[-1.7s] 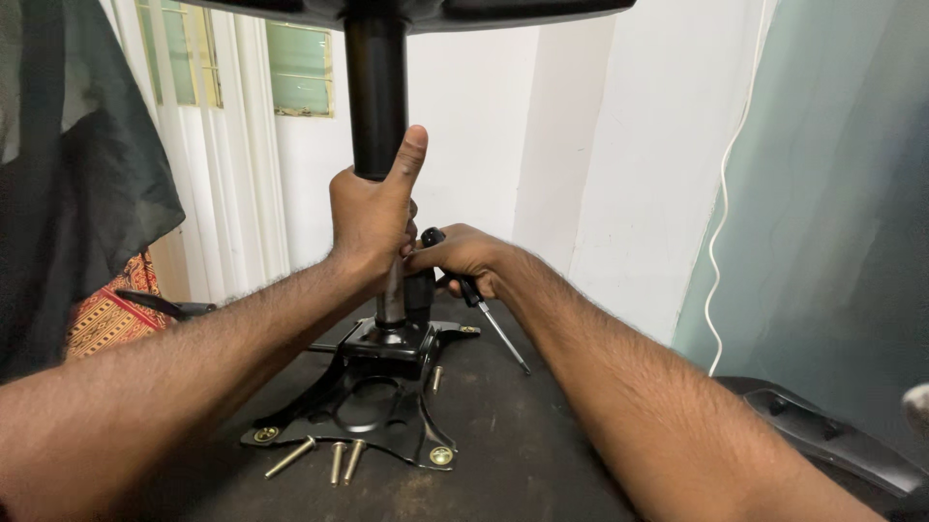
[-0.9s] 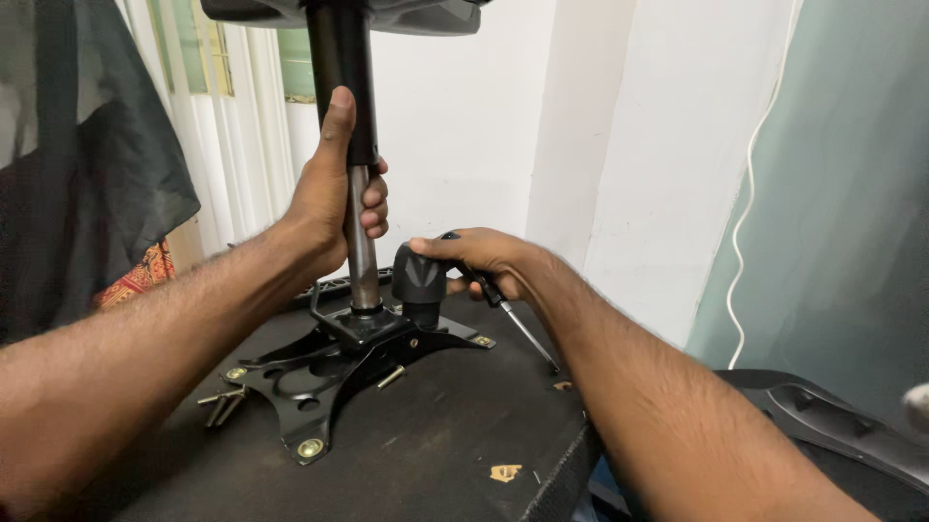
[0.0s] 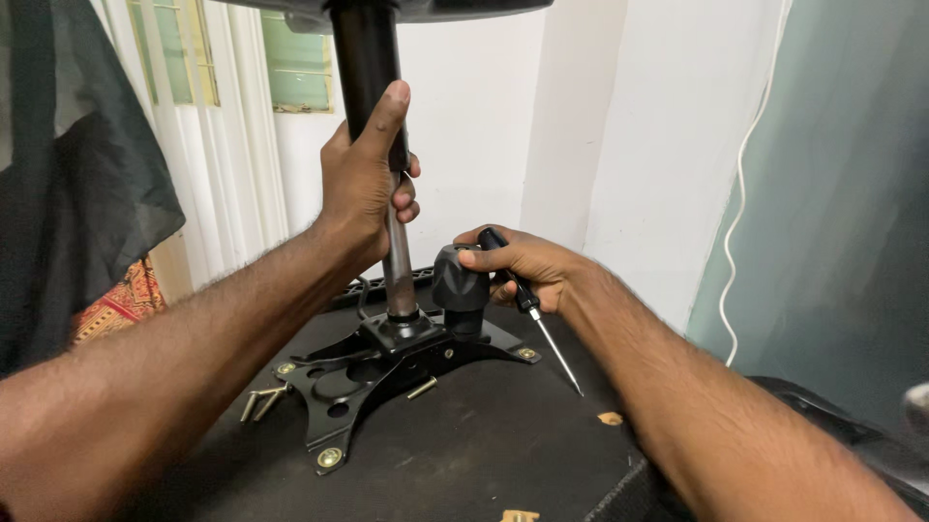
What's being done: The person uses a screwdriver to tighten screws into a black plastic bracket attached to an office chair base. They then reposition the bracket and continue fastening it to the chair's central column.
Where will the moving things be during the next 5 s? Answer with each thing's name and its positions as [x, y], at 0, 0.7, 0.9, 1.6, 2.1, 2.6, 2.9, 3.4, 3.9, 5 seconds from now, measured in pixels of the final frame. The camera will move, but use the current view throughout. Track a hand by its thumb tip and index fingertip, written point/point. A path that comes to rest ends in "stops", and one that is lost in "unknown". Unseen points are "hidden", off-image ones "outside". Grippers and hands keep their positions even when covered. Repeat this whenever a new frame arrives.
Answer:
black-handled screwdriver: [527, 300] [527, 347] [532, 354] [534, 395] [536, 397] [583, 384] [563, 387] [528, 392] [572, 361] [542, 242]
black office chair: [406, 352] [400, 351] [395, 352] [407, 385] [406, 386] [399, 368] [389, 364] [386, 369] [383, 359] [383, 359]
left hand: [400, 92]/[391, 141] [381, 72]/[417, 119] [369, 44]/[419, 96] [380, 91]/[428, 144] [364, 105]/[416, 157] [354, 99]/[390, 167] [351, 92]/[382, 160] [326, 97]/[371, 165] [368, 145]/[337, 148] [272, 318]/[269, 307]
right hand: [460, 253]/[453, 249] [465, 262]/[490, 254] [464, 257]/[493, 250] [474, 296]/[500, 290] [475, 292]/[491, 295] [484, 309]/[482, 283] [470, 300]/[470, 282] [461, 300]/[469, 289] [522, 256]/[526, 265] [528, 197]/[524, 197]

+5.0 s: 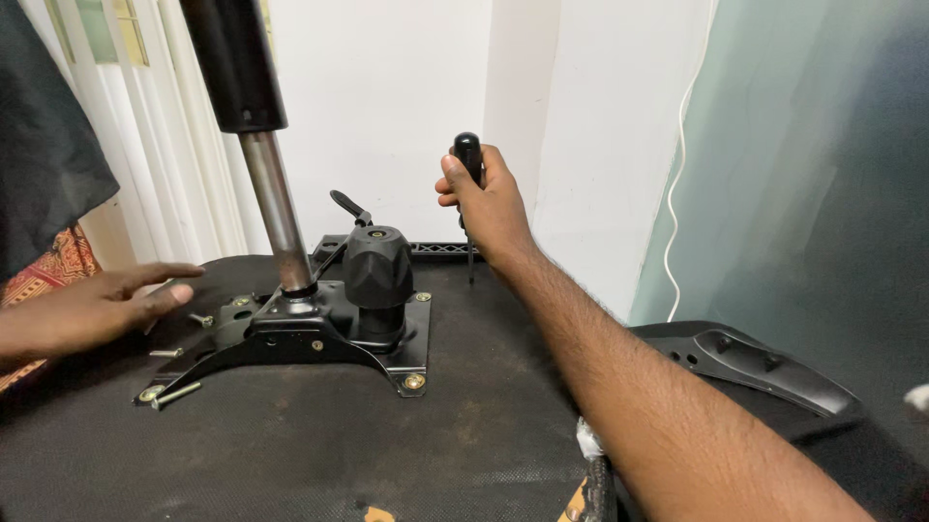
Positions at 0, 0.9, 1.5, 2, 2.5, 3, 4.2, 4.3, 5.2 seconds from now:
black-handled screwdriver: [469, 207] [459, 208] [464, 206] [498, 176] [506, 177] [502, 181] stops
long metal bolt: [176, 394] [201, 377] [242, 390] [275, 401] stops
left hand: [191, 289]/[193, 280] [213, 435]/[201, 385] [336, 417]/[317, 381] [456, 161]/[449, 154] [511, 177]/[509, 181] [504, 174]/[499, 181] [504, 186]/[491, 180] [506, 187]/[492, 181] [511, 169]/[504, 169]
right hand: [451, 160]/[451, 162] [435, 168]/[437, 164] [443, 163]/[450, 163] [497, 132]/[518, 111] [504, 134]/[520, 114] [497, 139]/[513, 120] [511, 141]/[498, 113] [507, 138]/[496, 110] [510, 114]/[503, 108]

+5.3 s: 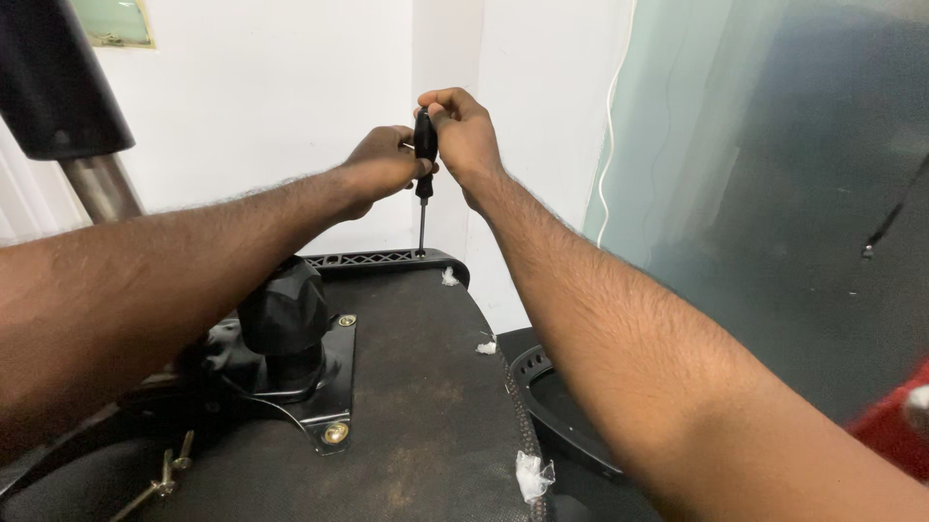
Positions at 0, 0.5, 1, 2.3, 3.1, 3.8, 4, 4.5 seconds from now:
left hand: [433, 168]/[428, 161] [428, 153]/[424, 148] [423, 150]/[424, 151] [426, 153]/[412, 147] [408, 144]/[409, 134] [416, 146]/[403, 129] stops
right hand: [432, 103]/[418, 100] [429, 109]/[418, 99] [429, 109]/[418, 100] [412, 108]/[416, 108] [424, 106]/[418, 101] [414, 109]/[420, 105] [406, 110]/[412, 106] [405, 105]/[433, 101]

